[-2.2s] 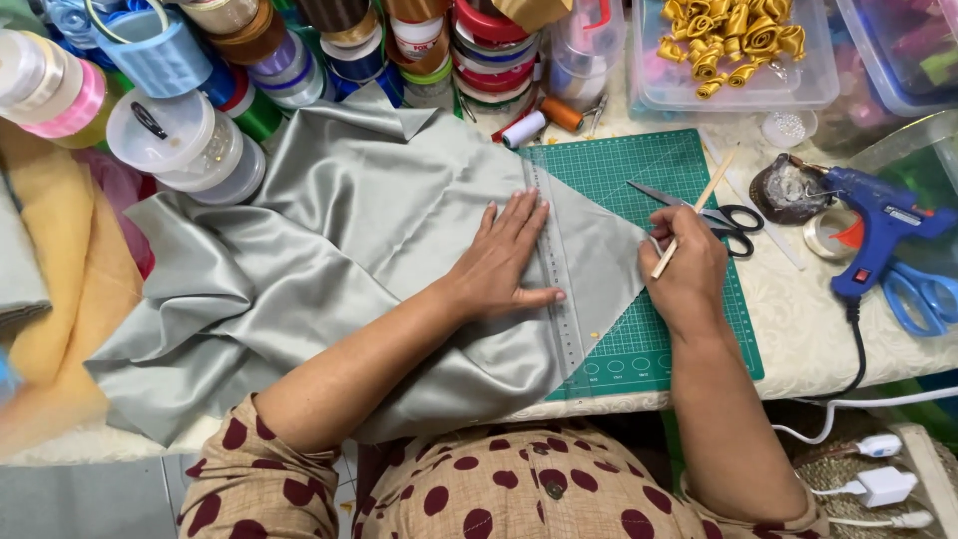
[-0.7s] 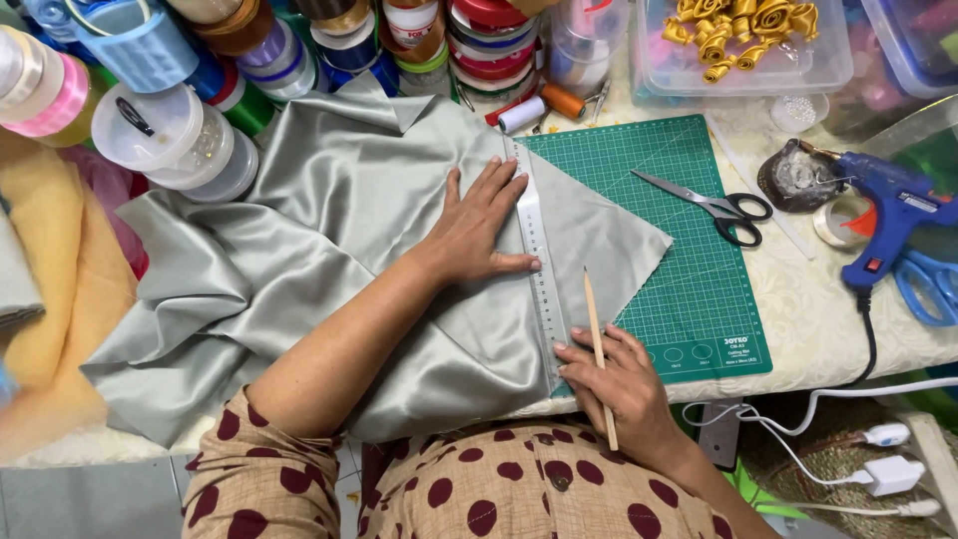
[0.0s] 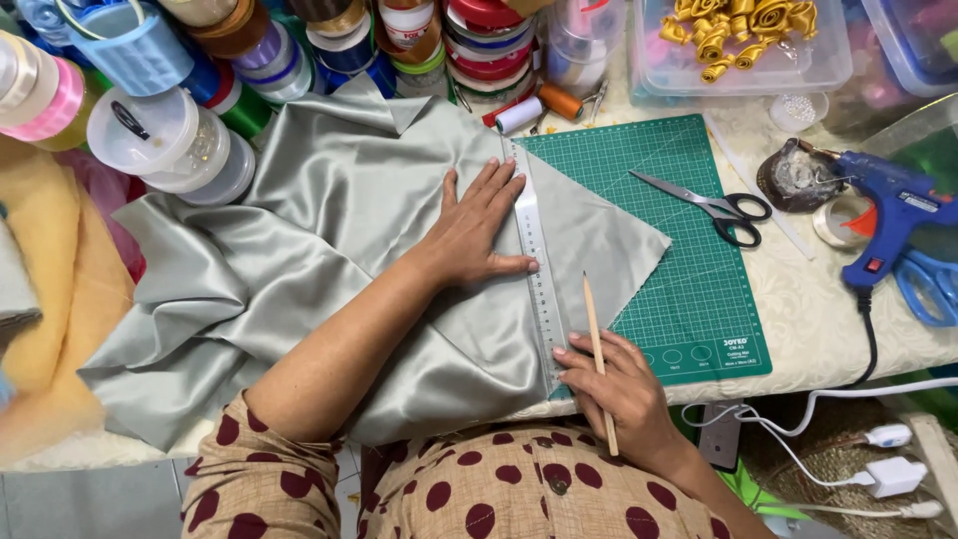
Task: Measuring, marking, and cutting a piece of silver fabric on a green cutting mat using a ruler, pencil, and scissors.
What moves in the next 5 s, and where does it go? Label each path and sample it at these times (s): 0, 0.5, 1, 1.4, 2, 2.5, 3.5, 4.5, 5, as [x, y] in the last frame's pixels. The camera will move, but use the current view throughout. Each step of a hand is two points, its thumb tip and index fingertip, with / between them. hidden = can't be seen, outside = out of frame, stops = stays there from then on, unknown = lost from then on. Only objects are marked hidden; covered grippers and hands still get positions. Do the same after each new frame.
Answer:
wooden pencil: [600, 364] [633, 375] [633, 378] [680, 341] [637, 314] [655, 369] [621, 379] [587, 173] [584, 184]
left hand: [537, 266]/[522, 174] [537, 266]/[522, 175] [537, 267]/[522, 176] [539, 268]/[522, 176] [546, 268]/[523, 179] [539, 269]/[521, 175] [540, 278]/[522, 174] [548, 295]/[524, 179] [547, 299]/[525, 178]
right hand: [570, 383]/[562, 377] [589, 393]/[587, 389] [588, 399]/[588, 396] [644, 353]/[628, 366] [603, 335]/[594, 335] [611, 395]/[611, 386] [576, 407]/[576, 401] [569, 159]/[564, 146] [566, 167]/[562, 159]

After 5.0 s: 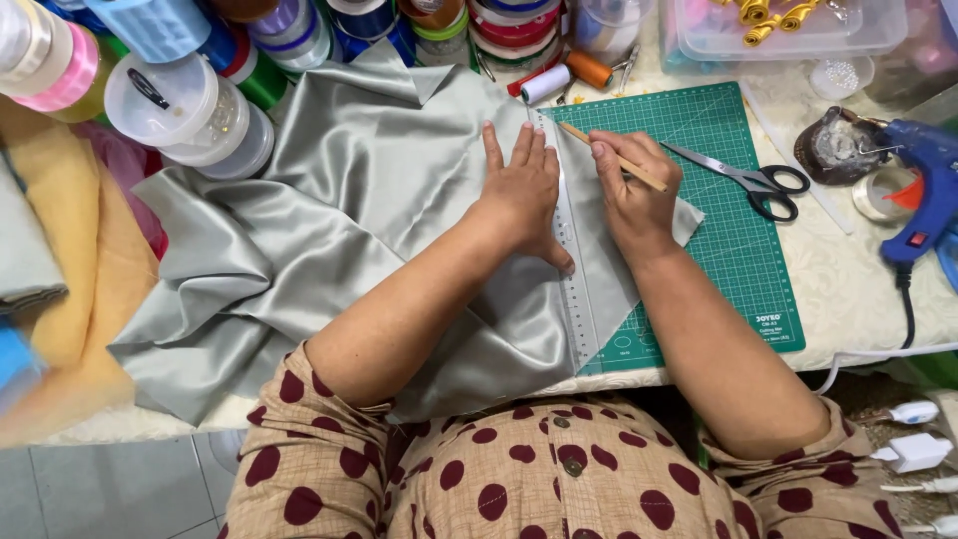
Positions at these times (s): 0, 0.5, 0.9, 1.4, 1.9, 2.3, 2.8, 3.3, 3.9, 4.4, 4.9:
silver satin fabric: [392, 237] [392, 237] [392, 237] [392, 237] [392, 237] [388, 239] [405, 237] [445, 242] [415, 240] [421, 264] [438, 252]
wooden pencil: [612, 156] [602, 172] [622, 292] [661, 421] [693, 293] [663, 251] [697, 250] [611, 352] [659, 324] [657, 316] [669, 319]
left hand: [571, 275]/[548, 151] [570, 278]/[551, 154] [570, 278]/[549, 156] [568, 280]/[550, 148] [569, 276]/[547, 147] [533, 294]/[520, 187] [548, 160]/[548, 111] [513, 68]/[525, 56] [371, 391]/[347, 335] [329, 478]/[324, 486] [442, 319]/[441, 252]
right hand: [595, 138]/[590, 130] [584, 159]/[577, 153] [596, 283]/[593, 268] [630, 399]/[627, 389] [663, 298]/[653, 267] [638, 269]/[631, 234] [663, 266]/[663, 234] [581, 362]/[577, 341] [634, 334]/[626, 308] [607, 342]/[627, 298] [637, 332]/[640, 300]

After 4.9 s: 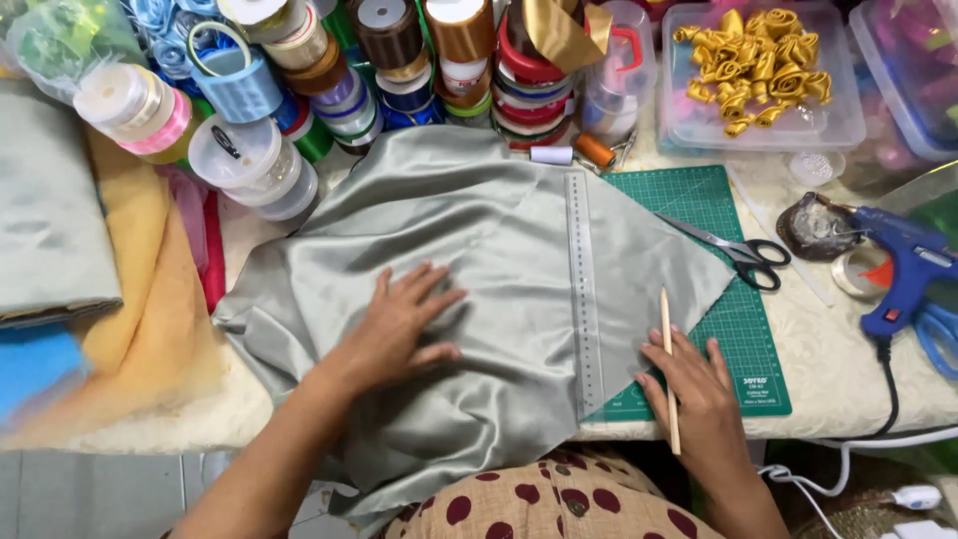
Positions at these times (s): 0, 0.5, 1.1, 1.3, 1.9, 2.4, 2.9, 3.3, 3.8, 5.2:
metal ruler: [584, 293] [588, 310] [589, 309] [589, 311] [588, 306] [587, 306] [549, 286] stops
wooden pencil: [669, 370] [642, 396] [649, 406] [646, 407] [659, 384] [675, 368] [671, 367] [677, 373] [683, 383] [724, 411]
left hand: [456, 354]/[460, 292] [481, 434]/[473, 346] [479, 215]/[466, 167] [471, 212]/[461, 169] [538, 219]/[529, 167] [605, 327]/[573, 224] [556, 308]/[534, 205] [555, 311]/[537, 208] [560, 317]/[542, 212] [564, 315]/[541, 212]
right hand: [638, 380]/[642, 349] [611, 404]/[609, 379] [620, 407]/[616, 392] [617, 408]/[617, 391] [631, 390]/[632, 364] [648, 372]/[646, 350] [647, 370]/[644, 349] [652, 374]/[649, 352] [655, 380]/[655, 362] [674, 406]/[665, 402]

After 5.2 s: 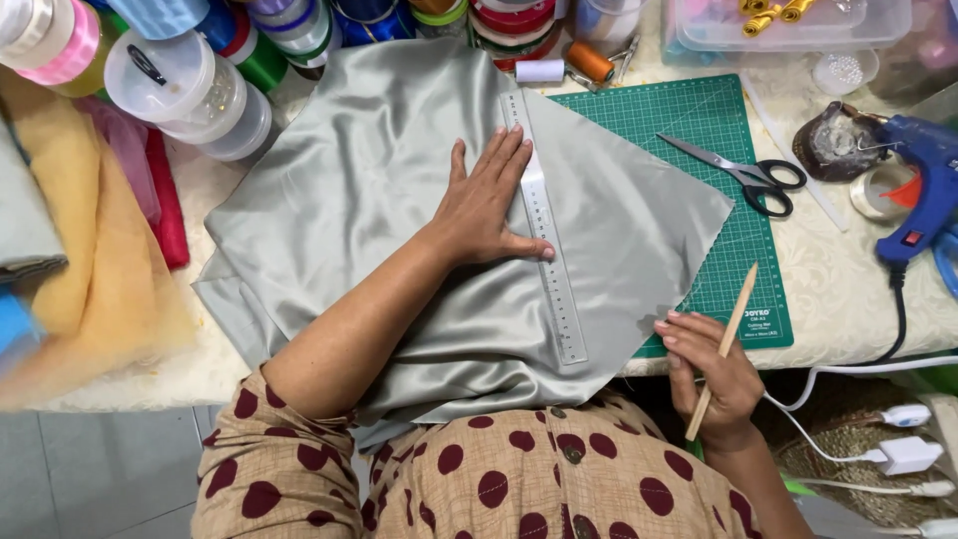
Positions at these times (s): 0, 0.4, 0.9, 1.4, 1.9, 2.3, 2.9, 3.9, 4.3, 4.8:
wooden pencil: [723, 352] [643, 361] [640, 356] [639, 357] [697, 311] [670, 226] [728, 231] [663, 171] [581, 112] [564, 124]
right hand: [671, 347]/[661, 343] [610, 376]/[597, 364] [608, 368]/[594, 363] [606, 370]/[594, 365] [656, 310]/[639, 300] [645, 247]/[625, 216] [687, 243]/[682, 216] [662, 145]/[658, 148] [568, 106]/[564, 98] [552, 119]/[545, 107]

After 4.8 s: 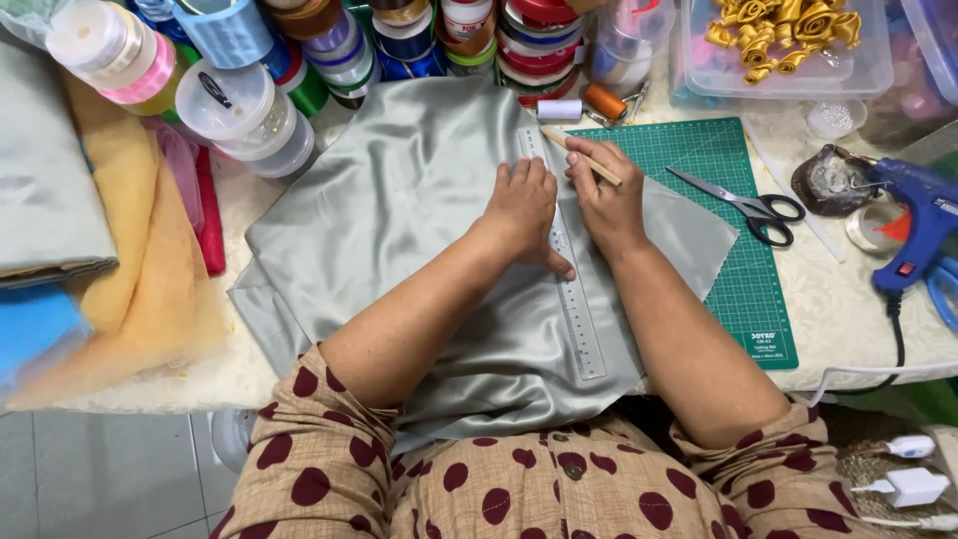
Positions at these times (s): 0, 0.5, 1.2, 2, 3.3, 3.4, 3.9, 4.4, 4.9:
silver satin fabric: [452, 246] [452, 246] [452, 246] [452, 246] [452, 246] [452, 246] [452, 246] [452, 246] [475, 247]
metal ruler: [560, 252] [559, 251] [559, 248] [560, 249] [562, 248] [562, 249] [560, 250] [556, 250] [552, 231]
wooden pencil: [581, 156] [594, 205] [627, 329] [662, 386] [581, 159] [582, 166] [640, 344] [669, 284] [648, 253]
left hand: [576, 281]/[547, 174] [574, 278]/[546, 174] [574, 280]/[545, 176] [584, 317]/[546, 226] [587, 333]/[554, 217] [588, 333]/[554, 216] [586, 335]/[554, 216] [573, 278]/[540, 180] [526, 211]/[494, 149]
right hand: [570, 152]/[563, 141] [582, 200]/[575, 191] [613, 332]/[604, 314] [646, 377]/[637, 371] [575, 158]/[568, 149] [577, 163]/[570, 155] [627, 347]/[616, 332] [651, 306]/[638, 284] [632, 282]/[617, 258]

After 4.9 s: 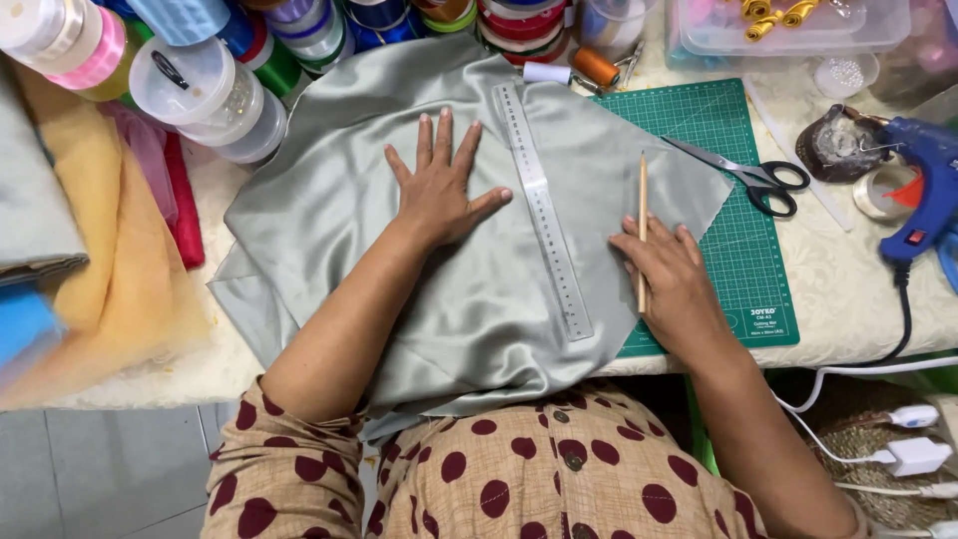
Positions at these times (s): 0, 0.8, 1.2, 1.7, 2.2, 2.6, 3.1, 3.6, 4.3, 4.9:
metal ruler: [542, 211] [541, 216] [547, 229] [560, 250] stops
wooden pencil: [642, 232] [664, 235] [667, 235] [666, 234] [666, 235] [666, 235] [666, 234] [666, 234] [697, 241] [632, 282]
left hand: [514, 192]/[479, 126] [585, 342]/[559, 238] [591, 329]/[550, 229] [597, 356]/[561, 250] stops
right hand: [626, 262]/[610, 239] [639, 263]/[631, 243] [640, 262]/[632, 241] [638, 262]/[630, 242] [637, 262]/[631, 241] [638, 262]/[631, 240] [638, 261]/[631, 240] [639, 261]/[631, 239] [678, 257]/[668, 223] [621, 283]/[610, 269]

